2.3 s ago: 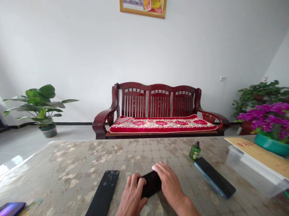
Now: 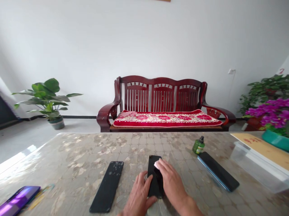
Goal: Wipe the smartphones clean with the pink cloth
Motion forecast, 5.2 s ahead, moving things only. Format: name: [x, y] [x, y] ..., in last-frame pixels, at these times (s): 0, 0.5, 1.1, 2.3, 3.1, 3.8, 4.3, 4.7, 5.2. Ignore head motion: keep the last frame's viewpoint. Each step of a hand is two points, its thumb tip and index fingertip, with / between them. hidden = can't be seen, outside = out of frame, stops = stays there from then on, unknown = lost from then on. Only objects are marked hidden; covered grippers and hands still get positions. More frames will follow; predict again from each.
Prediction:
pink cloth: [157, 164] [152, 157] [150, 157] [152, 159] [153, 163] hidden hidden hidden [158, 169]
left hand: [147, 198]/[154, 178] [153, 199]/[154, 182] [154, 200]/[153, 182] [155, 199]/[153, 181] [155, 199]/[154, 181] [156, 196]/[153, 182] [154, 186]/[153, 180] [152, 183]/[152, 181] [156, 198]/[153, 181]
right hand: [164, 174]/[155, 165] [158, 165]/[149, 155] [156, 164]/[148, 156] [155, 160]/[149, 155] [159, 175]/[149, 163] [154, 181]/[148, 168] [154, 176]/[148, 163] [151, 167]/[148, 156] [166, 178]/[154, 164]

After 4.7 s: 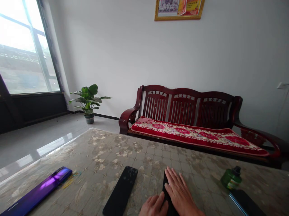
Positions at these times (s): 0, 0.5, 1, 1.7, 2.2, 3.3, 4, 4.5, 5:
black-screened smartphone with rose-gold back: [169, 193] [171, 198] [173, 199] [171, 198] stops
pink cloth: hidden [174, 192] [170, 190] [168, 190] [167, 174] [171, 179] [171, 181] [172, 173] [172, 184]
left hand: [166, 207]/[165, 204] outside/[167, 204] outside/[169, 207] outside/[171, 207] outside/[170, 206] outside/[169, 207] outside/[169, 206] outside/[169, 207] outside/[168, 205]
right hand: [166, 186]/[163, 172] [183, 206]/[170, 183] [178, 189]/[170, 180] outside/[164, 193] [167, 191]/[165, 174] [171, 196]/[166, 178] [171, 187]/[167, 176] [168, 179]/[165, 171] [175, 190]/[167, 182]

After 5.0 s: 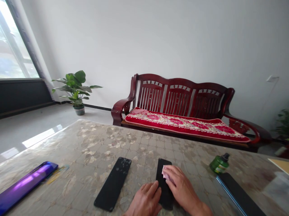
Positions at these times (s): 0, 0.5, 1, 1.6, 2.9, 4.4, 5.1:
black-screened smartphone with rose-gold back: [164, 182] [165, 182] [164, 182] [166, 183] [164, 177] [166, 190] [167, 188]
pink cloth: [165, 172] [161, 161] [162, 159] [164, 166] [180, 180] [164, 165] [169, 179]
left hand: [159, 206]/[161, 190] [159, 206]/[161, 190] [159, 204]/[161, 190] [160, 205]/[164, 200] [155, 180]/[161, 167] outside/[161, 194] outside/[162, 197]
right hand: [168, 177]/[161, 170] [162, 160]/[156, 163] [162, 159]/[160, 165] [164, 168]/[160, 172] [184, 185]/[175, 180] [165, 167]/[161, 167] [171, 182]/[165, 179]

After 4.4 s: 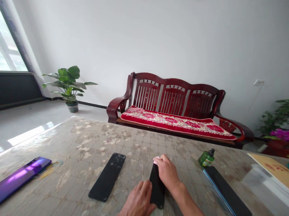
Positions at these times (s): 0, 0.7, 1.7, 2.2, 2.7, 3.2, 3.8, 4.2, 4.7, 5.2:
black-screened smartphone with rose-gold back: [157, 182] [158, 181] [158, 182] [159, 183] [158, 177] [154, 171] [154, 170] [150, 170] [153, 166] [161, 180]
pink cloth: [156, 160] [160, 173] [157, 159] [162, 171] [171, 167] [164, 157] [164, 154] [162, 155] [167, 158] [176, 175]
left hand: [152, 205]/[152, 186] [155, 207]/[153, 189] [153, 208]/[152, 187] [163, 214]/[152, 189] [160, 200]/[158, 178] [143, 185]/[150, 174] [144, 182]/[148, 173] [142, 180]/[146, 176] [142, 177]/[144, 177] [147, 173]/[146, 175]
right hand: [158, 162]/[154, 162] [162, 175]/[156, 173] [157, 158]/[152, 162] [163, 171]/[159, 167] [170, 168]/[167, 163] [163, 158]/[156, 155] [161, 157]/[155, 155] [159, 157]/[154, 155] [164, 159]/[160, 164] [173, 173]/[166, 160]

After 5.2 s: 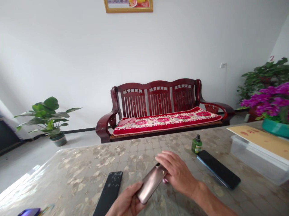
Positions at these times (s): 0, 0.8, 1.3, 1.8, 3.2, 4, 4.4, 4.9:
black-screened smartphone with rose-gold back: [152, 182] [168, 182] [212, 162] [212, 162] [216, 165] stops
pink cloth: [165, 180] [165, 180] [165, 180] [165, 180] [168, 170] [172, 164] stops
black smartphone with smudged screen: [109, 195] [109, 195] [109, 195] [109, 195] [110, 196] [155, 188] stops
left hand: [143, 181]/[144, 183] [161, 173]/[165, 180] [154, 191]/[154, 183] unknown
right hand: [166, 171]/[156, 161] [181, 203]/[170, 168] [216, 170]/[214, 151] [214, 171]/[215, 153] [167, 169]/[165, 164] [170, 160]/[170, 159] stops

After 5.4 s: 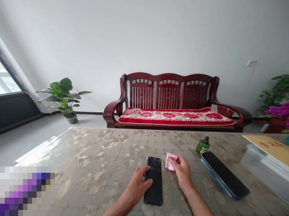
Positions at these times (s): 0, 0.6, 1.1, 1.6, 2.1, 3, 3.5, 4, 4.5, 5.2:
pink cloth: [171, 162] [170, 160] [172, 160] [158, 166] [159, 171] [158, 173] [156, 173] [155, 173] [152, 164] [152, 173]
left hand: [150, 182]/[151, 169] [146, 188]/[150, 175] [146, 193]/[154, 190] [147, 197]/[155, 197] [150, 204]/[155, 200] [157, 192]/[154, 193] unknown
right hand: [170, 158]/[170, 157] [172, 157]/[170, 155] [171, 157]/[172, 154] [160, 168]/[154, 167] [159, 180]/[150, 171] [159, 180]/[150, 173] unknown

